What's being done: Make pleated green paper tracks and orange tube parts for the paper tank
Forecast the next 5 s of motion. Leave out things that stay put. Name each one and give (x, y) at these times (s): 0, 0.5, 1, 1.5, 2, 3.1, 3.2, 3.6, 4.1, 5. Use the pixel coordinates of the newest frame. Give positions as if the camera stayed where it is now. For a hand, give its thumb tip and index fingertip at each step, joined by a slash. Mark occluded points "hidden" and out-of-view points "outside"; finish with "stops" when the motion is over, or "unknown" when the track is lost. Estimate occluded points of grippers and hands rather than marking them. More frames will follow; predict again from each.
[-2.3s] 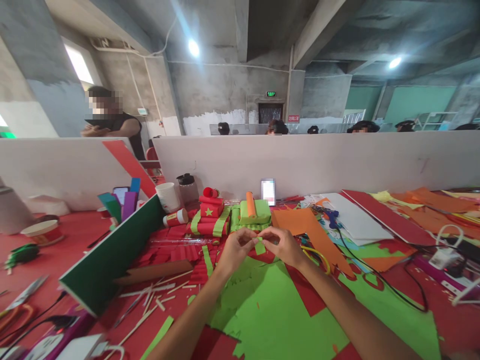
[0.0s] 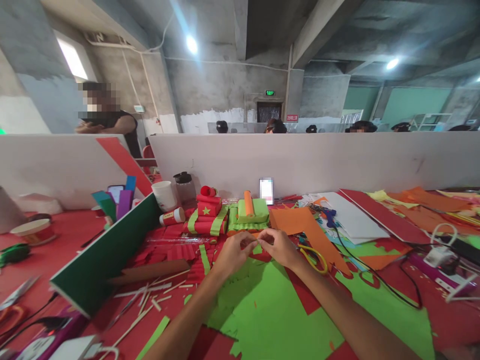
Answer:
green paper strip: (257, 249) (257, 250) (258, 242) stops
left hand: (254, 245)/(257, 245) (251, 247)/(256, 249) (256, 241)/(259, 234) (256, 238)/(258, 237) (256, 238)/(258, 236) (257, 239)/(259, 242) (258, 239)/(259, 241) (259, 239)/(256, 240) (258, 240)/(257, 242) (257, 240)/(257, 245)

